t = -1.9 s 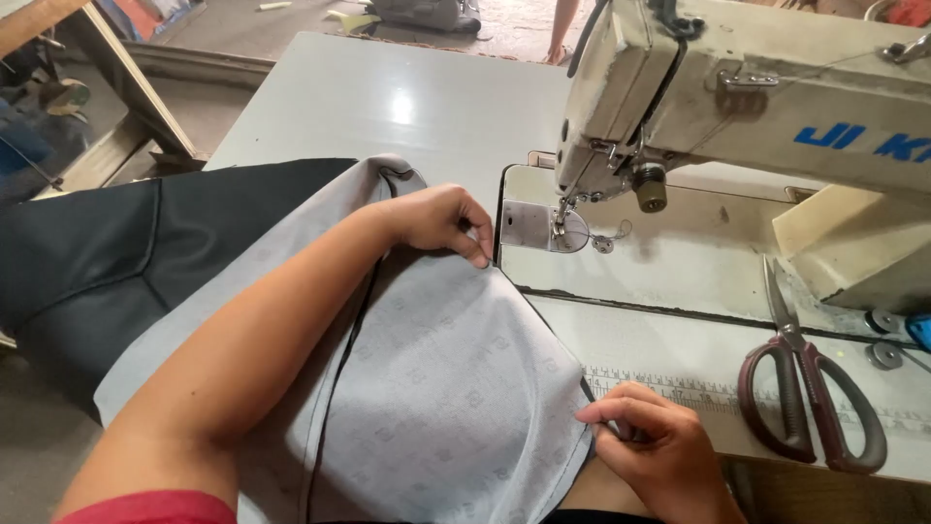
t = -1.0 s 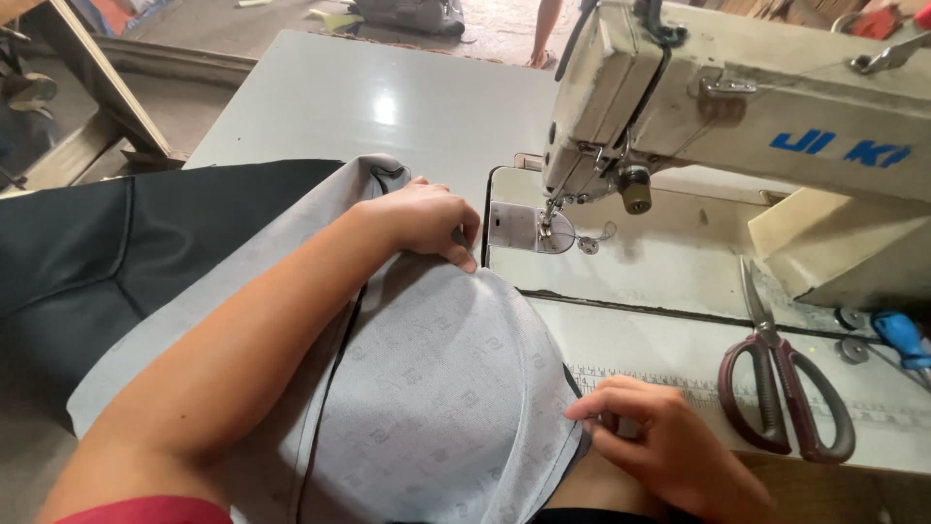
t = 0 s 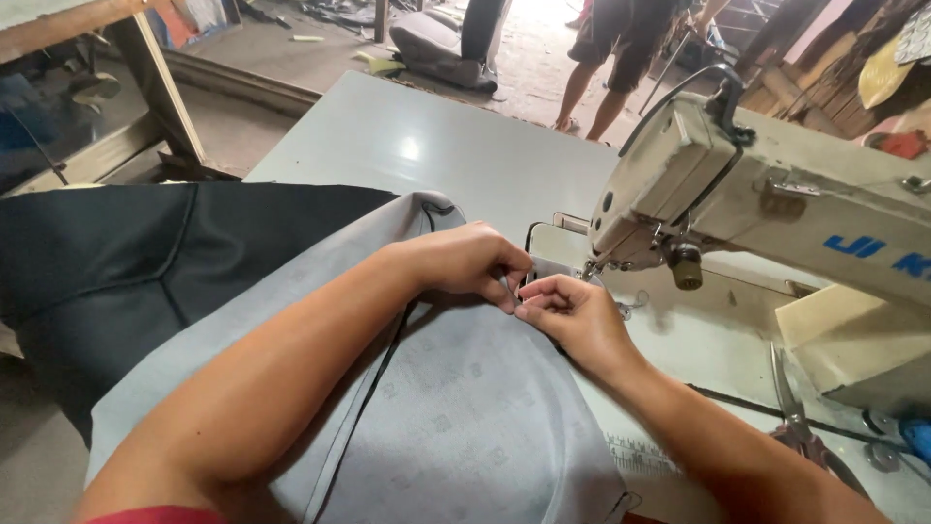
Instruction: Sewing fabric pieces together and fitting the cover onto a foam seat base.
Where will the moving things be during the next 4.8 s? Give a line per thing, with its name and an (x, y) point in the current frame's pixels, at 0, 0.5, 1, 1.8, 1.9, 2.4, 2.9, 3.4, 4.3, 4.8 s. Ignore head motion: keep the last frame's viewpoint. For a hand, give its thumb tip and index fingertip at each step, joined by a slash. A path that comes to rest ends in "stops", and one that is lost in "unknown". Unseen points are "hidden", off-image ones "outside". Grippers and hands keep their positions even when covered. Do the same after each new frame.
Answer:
black and grey fabric seat cover: (349, 386) (345, 387) (347, 384) (344, 383) (343, 384) (349, 380) (350, 377) (351, 374) (327, 337) (325, 332)
left hand: (508, 314)/(507, 290) (510, 310)/(506, 287) (510, 313)/(506, 289) (505, 295)/(494, 285) (499, 282)/(483, 273) (517, 292)/(500, 296) (508, 294)/(502, 293) (511, 289)/(506, 287) (450, 243)/(442, 230) (436, 210)/(428, 217)
right hand: (520, 313)/(520, 290) (517, 319)/(523, 302) (519, 320)/(524, 305) (524, 308)/(532, 295) (525, 306)/(537, 291) (524, 311)/(536, 288) (524, 318)/(532, 288) (522, 320)/(526, 304) (521, 322)/(520, 308) (525, 325)/(522, 313)

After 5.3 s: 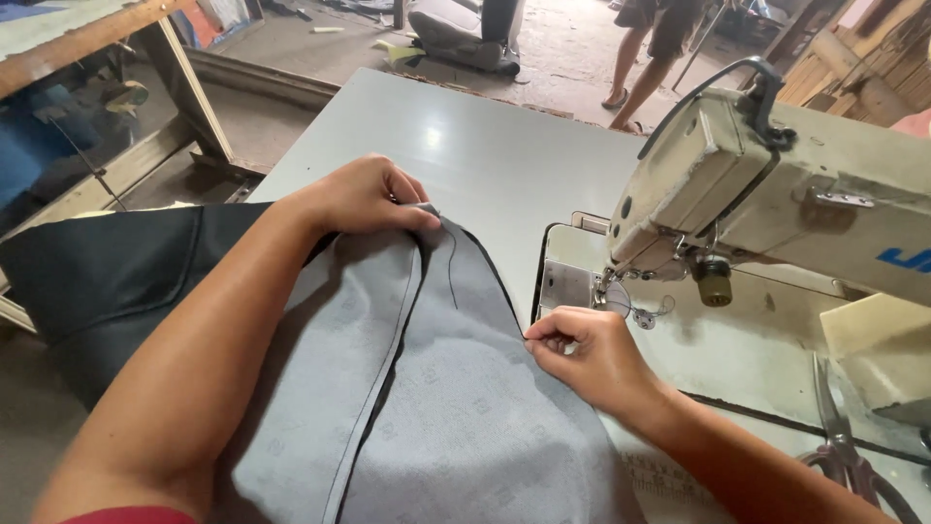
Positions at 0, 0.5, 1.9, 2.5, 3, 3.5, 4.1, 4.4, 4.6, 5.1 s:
black and grey fabric seat cover: (327, 349) (327, 359) (355, 397) (372, 395) (330, 424) (251, 338) (381, 250) (391, 260) (395, 252) (400, 252)
left hand: (429, 232)/(424, 233) (441, 243)/(427, 228) (492, 326)/(470, 310) (480, 314)/(471, 279) (422, 297)/(395, 300) outside (576, 283)/(569, 260) (575, 284)/(578, 257) (575, 280)/(571, 259) (579, 276)/(567, 259)
right hand: (535, 345)/(528, 342) (534, 351)/(529, 344) (519, 379)/(510, 360) (526, 376)/(513, 364) (478, 399)/(444, 378) (313, 276)/(290, 194) (596, 386)/(566, 341) (597, 376)/(569, 339) stops

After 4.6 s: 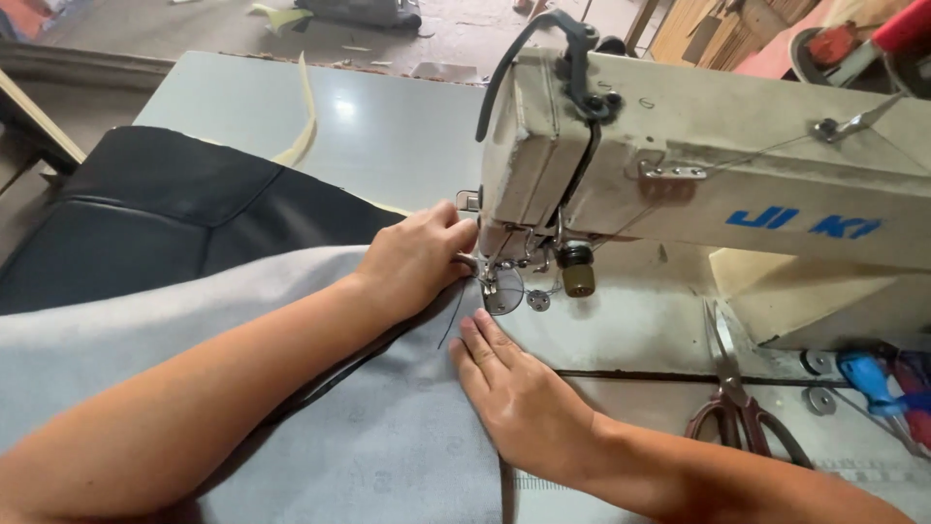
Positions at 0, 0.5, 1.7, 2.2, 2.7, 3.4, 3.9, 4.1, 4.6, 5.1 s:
black and grey fabric seat cover: (233, 288) (237, 288) (248, 316) (229, 313) (229, 324) (247, 317) stops
left hand: (468, 269)/(458, 248) (471, 264)/(454, 249) (470, 318)/(486, 294) (470, 293)/(486, 271) (482, 298)/(488, 287) (481, 301)/(483, 294) (488, 316)/(483, 312) (492, 321)/(479, 320) stops
right hand: (488, 383)/(456, 345) (489, 385)/(458, 344) (501, 419)/(468, 374) (514, 382)/(475, 345) (517, 397)/(480, 359) (529, 350)/(513, 338) (515, 303)/(523, 307) (514, 368)/(520, 371) (510, 285)/(529, 291) (491, 277)/(518, 276)

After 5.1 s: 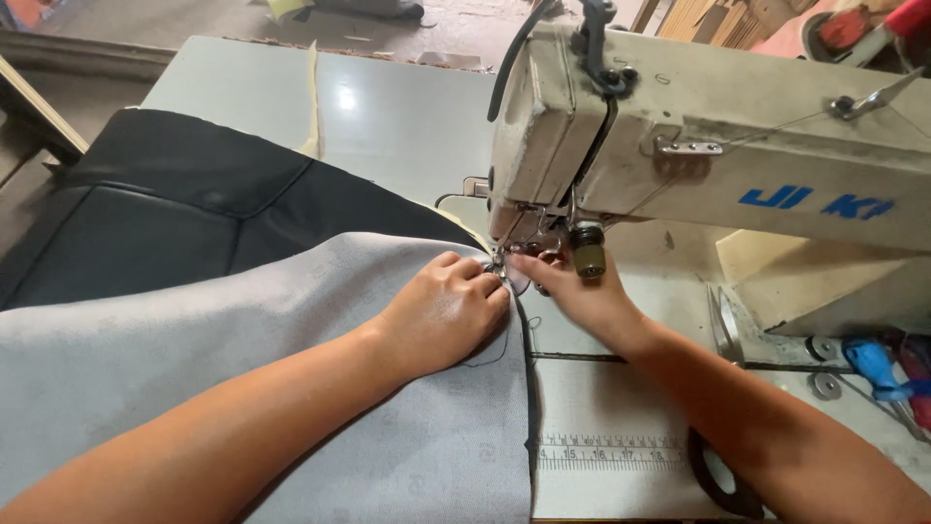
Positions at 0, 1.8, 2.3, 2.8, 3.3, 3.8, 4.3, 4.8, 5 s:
black and grey fabric seat cover: (262, 303) (269, 319) (307, 383) (324, 422) (241, 406) (238, 392) (229, 388) (247, 351) (264, 312)
left hand: (500, 305)/(488, 306) (513, 338)/(512, 319) outside/(555, 472) outside/(524, 489) (541, 390)/(478, 282) (467, 501)/(495, 491) (422, 426)/(432, 434) (493, 360)/(496, 351) (512, 385)/(495, 353)
right hand: (499, 261)/(525, 261) outside outside outside (513, 509)/(479, 464) outside/(509, 484) outside/(494, 495) (448, 521)/outside (446, 494)/(454, 505)

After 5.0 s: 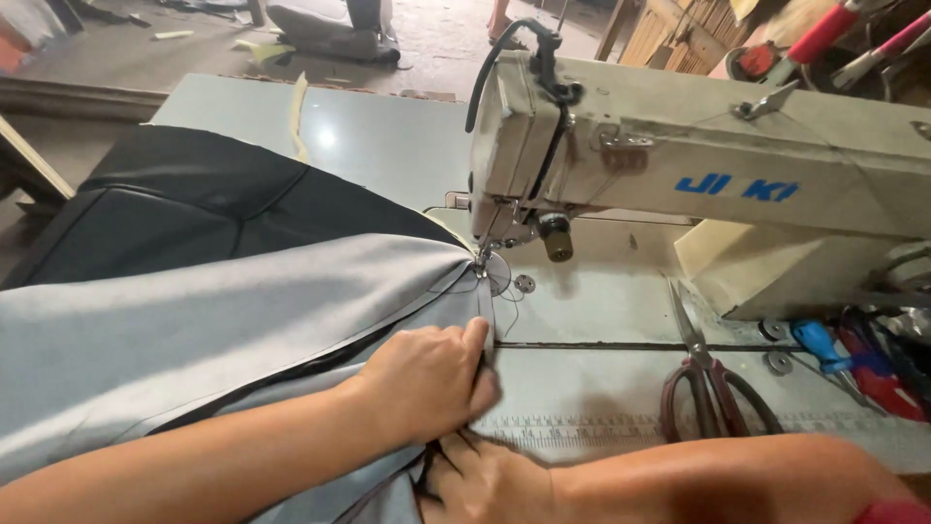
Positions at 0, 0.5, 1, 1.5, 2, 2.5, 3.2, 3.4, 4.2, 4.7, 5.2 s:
black and grey fabric seat cover: (247, 313) (274, 298) (287, 293) (298, 284) (286, 272) (260, 318) (268, 279) (277, 258) (264, 291) (250, 300) (234, 309)
left hand: (485, 377)/(469, 348) (468, 377)/(486, 336) (470, 375)/(486, 333) (474, 351)/(485, 316) (468, 310)/(473, 304) (466, 394)/(474, 383) (484, 369)/(481, 363) (482, 347)/(479, 349) (166, 332)/(141, 222) (154, 365)/(163, 263) (369, 470)/(376, 454)
right hand: (425, 480)/(434, 492) (439, 456)/(426, 445) (439, 463)/(425, 457) (429, 457)/(429, 448) (448, 416)/(438, 404) outside/(493, 523) (495, 461)/(487, 456) (492, 428)/(491, 430) (488, 416)/(512, 428) (489, 434)/(509, 437) (487, 441)/(510, 446)

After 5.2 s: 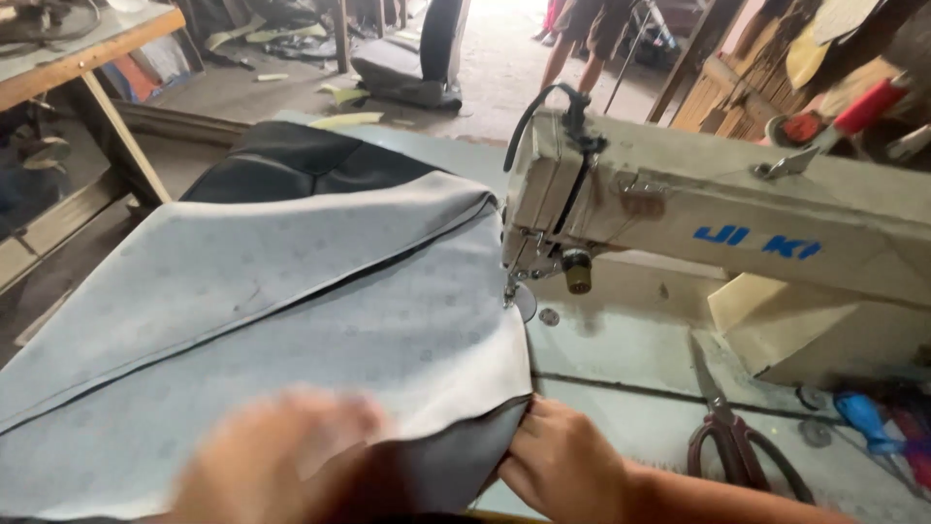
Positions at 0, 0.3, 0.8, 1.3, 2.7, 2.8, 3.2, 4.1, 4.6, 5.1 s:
black and grey fabric seat cover: (291, 298) (289, 317) (295, 326) (296, 314) (289, 314) (289, 314) (281, 315) (291, 313) stops
left hand: (381, 461)/(389, 450) outside/(558, 458) (429, 433)/(442, 422) (486, 439)/(485, 376) (445, 412)/(476, 356) (453, 412)/(478, 356) (469, 411)/(478, 394) (458, 438)/(485, 404) (466, 435)/(480, 426) (474, 439)/(484, 428)
right hand: (492, 452)/(513, 461) (495, 521)/(491, 512) (523, 399)/(500, 385) (500, 414)/(520, 397) (492, 403)/(521, 418) (487, 406)/(507, 407) (488, 462)/(504, 458) (493, 439)/(502, 435) (491, 420)/(503, 417) (496, 418)/(499, 416)

